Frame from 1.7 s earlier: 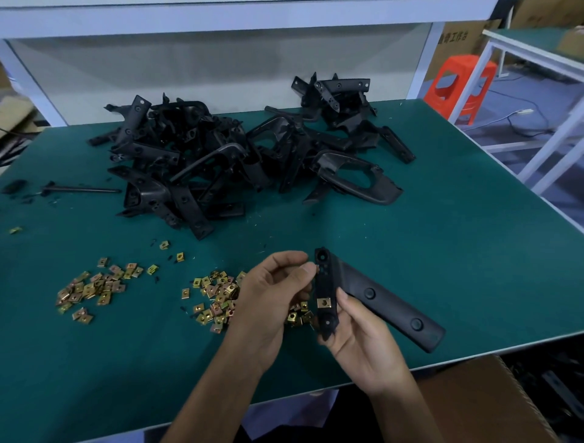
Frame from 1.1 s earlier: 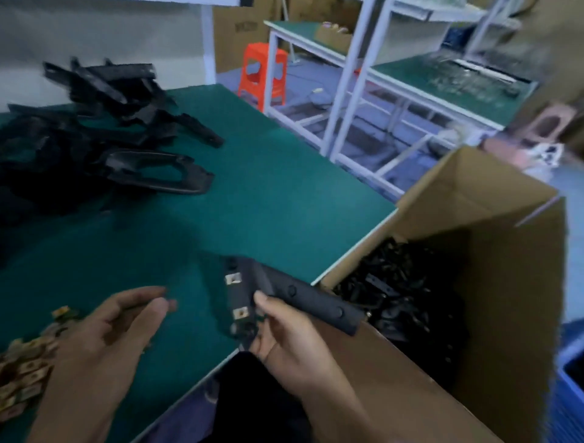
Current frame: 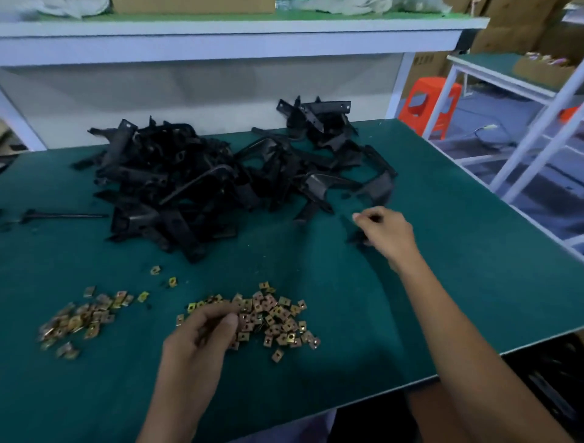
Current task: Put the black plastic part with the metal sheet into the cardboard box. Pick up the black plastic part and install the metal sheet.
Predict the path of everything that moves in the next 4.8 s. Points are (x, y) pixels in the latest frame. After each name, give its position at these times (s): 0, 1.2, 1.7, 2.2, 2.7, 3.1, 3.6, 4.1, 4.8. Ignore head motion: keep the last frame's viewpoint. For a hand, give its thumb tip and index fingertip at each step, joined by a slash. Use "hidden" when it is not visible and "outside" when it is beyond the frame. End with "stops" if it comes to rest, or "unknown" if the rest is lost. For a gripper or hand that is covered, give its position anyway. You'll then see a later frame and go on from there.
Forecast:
black angled plastic part: (374, 196) (384, 295) (384, 304) (380, 307) (379, 307) (379, 307) (374, 309) (365, 308) (382, 306)
small brass metal clip: hidden hidden hidden hidden hidden (322, 314) (318, 308) (316, 308) (335, 297)
left hand: (232, 315)/(242, 310) (286, 298)/(285, 291) (288, 300)/(294, 289) (276, 286)/(280, 285) (284, 297)/(288, 291) (314, 318)/(319, 309) (313, 312)/(313, 306) (311, 306)/(312, 300) (294, 295)/(296, 286)
right hand: (356, 214)/(357, 216) (356, 273)/(344, 261) (346, 289)/(340, 269) (341, 293)/(333, 272) (341, 292)/(334, 272) (343, 293)/(335, 271) (333, 299)/(329, 272) (327, 296)/(328, 271) (344, 290)/(342, 270)

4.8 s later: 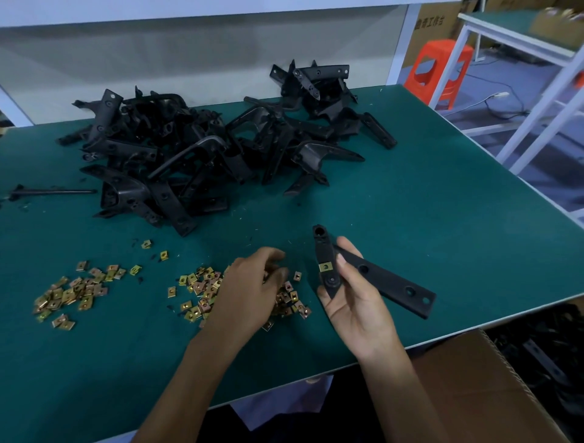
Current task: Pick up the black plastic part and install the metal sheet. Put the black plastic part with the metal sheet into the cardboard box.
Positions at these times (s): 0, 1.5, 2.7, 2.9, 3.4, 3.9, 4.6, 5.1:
black angled plastic part: (367, 271) (362, 291) hidden hidden hidden hidden hidden hidden
black angled plastic part: (317, 153) (317, 153) (322, 153) (318, 154) (358, 193) (414, 226) (360, 265) (352, 264)
small brass metal clip: (326, 267) (317, 308) hidden hidden hidden hidden hidden hidden
left hand: (285, 266)/(287, 257) (301, 273)/(302, 257) (223, 283)/(234, 279) (217, 277)/(228, 272) (255, 264)/(262, 258) (302, 271)/(299, 266) (297, 265)/(304, 265) (300, 280)/(309, 270)
right hand: (334, 259)/(333, 240) (330, 294)/(327, 260) (311, 154)/(330, 141) (308, 154)/(324, 147) (338, 199)/(350, 173) (401, 231)/(397, 243) (330, 272)/(317, 273) (320, 276)/(303, 274)

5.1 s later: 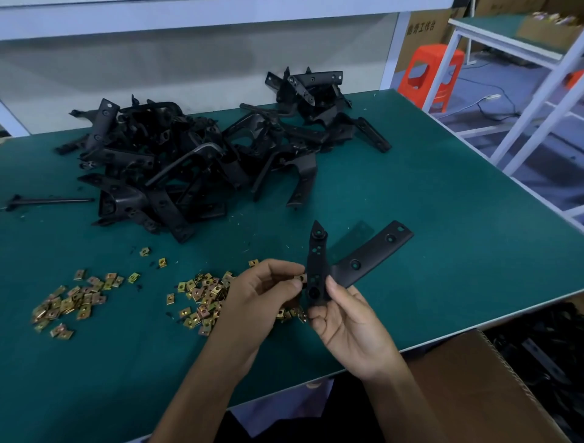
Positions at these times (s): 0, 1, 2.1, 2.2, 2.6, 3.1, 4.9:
small brass metal clip: (303, 279) (296, 289) (305, 279) (305, 279) (304, 289) (301, 290) hidden
small brass metal clip: hidden hidden hidden (271, 255) (291, 260) (289, 262) hidden
left hand: (298, 284)/(306, 274) (297, 294)/(298, 268) (263, 262)/(264, 262) (265, 255)/(269, 252) (286, 262)/(294, 253) (286, 264)/(287, 248) (312, 290)/(320, 283)
right hand: (318, 280)/(301, 278) (314, 290)/(301, 286) (314, 281)/(304, 281) (312, 281)/(304, 280) (314, 283)/(300, 283) (311, 285)/(297, 284) (568, 330)/(553, 316)

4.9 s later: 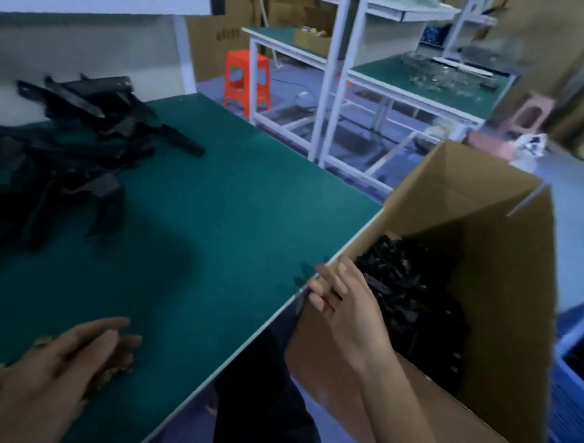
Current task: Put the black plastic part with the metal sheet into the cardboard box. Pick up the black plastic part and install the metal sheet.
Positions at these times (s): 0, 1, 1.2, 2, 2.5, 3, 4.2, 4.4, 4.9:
black angled plastic part: (106, 194) (158, 231) (199, 234) (194, 266) (200, 290) (199, 290) (196, 284) (196, 285) (200, 283)
small brass metal clip: hidden hidden hidden hidden hidden (145, 344) (145, 332) (149, 329) (166, 321)
left hand: (112, 336)/(128, 322) outside (36, 347)/(43, 327) (35, 348)/(39, 343) (107, 354)/(115, 347) (136, 350)/(127, 337) (136, 335)/(129, 323) (144, 331)/(133, 320) (25, 341)/(28, 334)
right hand: (340, 265)/(336, 257) (174, 259)/(177, 251) (184, 216)/(196, 215) (152, 265)/(149, 270) (137, 292)/(121, 275) (134, 293)/(117, 280) (131, 290)/(117, 282) (136, 290)/(119, 282) (151, 279)/(124, 287)

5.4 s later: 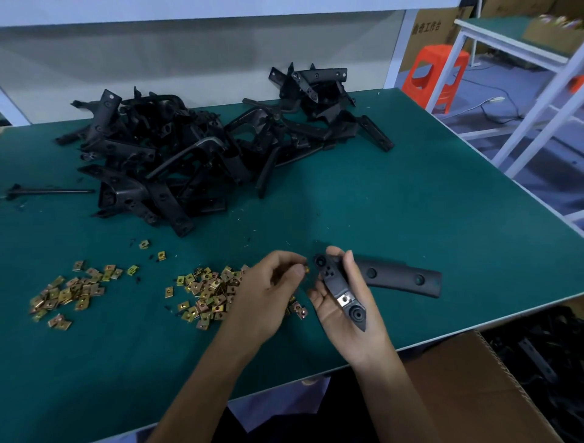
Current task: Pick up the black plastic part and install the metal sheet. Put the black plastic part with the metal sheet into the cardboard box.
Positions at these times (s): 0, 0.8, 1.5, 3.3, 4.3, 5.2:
black angled plastic part: (370, 273) (369, 275) (521, 335) hidden hidden hidden
black angled plastic part: hidden hidden hidden (278, 105) (345, 292) (288, 297)
small brass metal clip: (345, 299) (340, 301) (465, 345) hidden hidden hidden
small brass metal clip: (307, 269) (319, 276) (446, 310) hidden hidden hidden
left hand: (299, 266)/(308, 262) (320, 282)/(311, 265) (323, 304)/(333, 297) (233, 280)/(241, 290) (181, 289)/(190, 271) (215, 330)/(226, 313)
right hand: (342, 254)/(324, 251) (338, 258)/(324, 252) (476, 303)/(461, 289) (283, 128)/(286, 112) (335, 278)/(320, 261) (257, 295)/(254, 271)

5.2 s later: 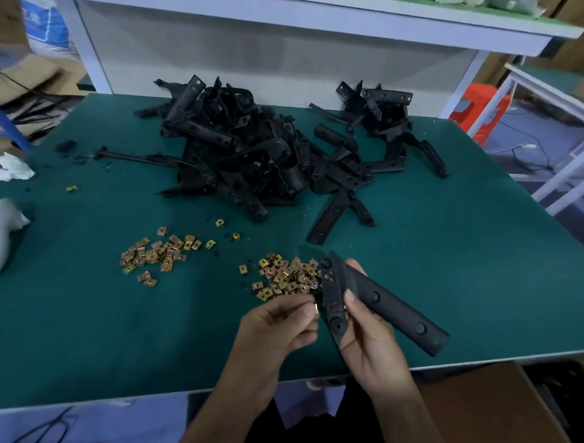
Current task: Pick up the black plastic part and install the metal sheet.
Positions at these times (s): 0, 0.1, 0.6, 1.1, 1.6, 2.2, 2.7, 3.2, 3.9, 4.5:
black angled plastic part: (370, 295) (369, 296) (369, 296) (368, 294) (371, 293) (370, 295) (368, 297) (362, 301) (483, 388) hidden
small brass metal clip: (316, 309) (322, 306) (326, 308) (330, 306) (334, 309) (333, 311) (331, 318) (333, 332) (429, 400) hidden
small brass metal clip: hidden hidden hidden hidden hidden (317, 278) (318, 286) (316, 305) (429, 360) hidden
left hand: (314, 311)/(315, 299) (320, 313)/(320, 298) (326, 313)/(329, 302) (289, 282)/(303, 274) (281, 272)/(289, 269) (313, 281)/(317, 266) (314, 288)/(315, 261) (316, 306)/(322, 268) (424, 356)/(423, 322) (361, 306)/(369, 297)
right hand: (341, 289)/(335, 266) (336, 289)/(320, 283) (340, 294)/(321, 286) (337, 294)/(319, 281) (340, 290)/(321, 277) (339, 291)/(320, 278) (336, 297)/(315, 287) (334, 307)/(316, 291) (441, 377)/(434, 384) (451, 290)/(450, 284)

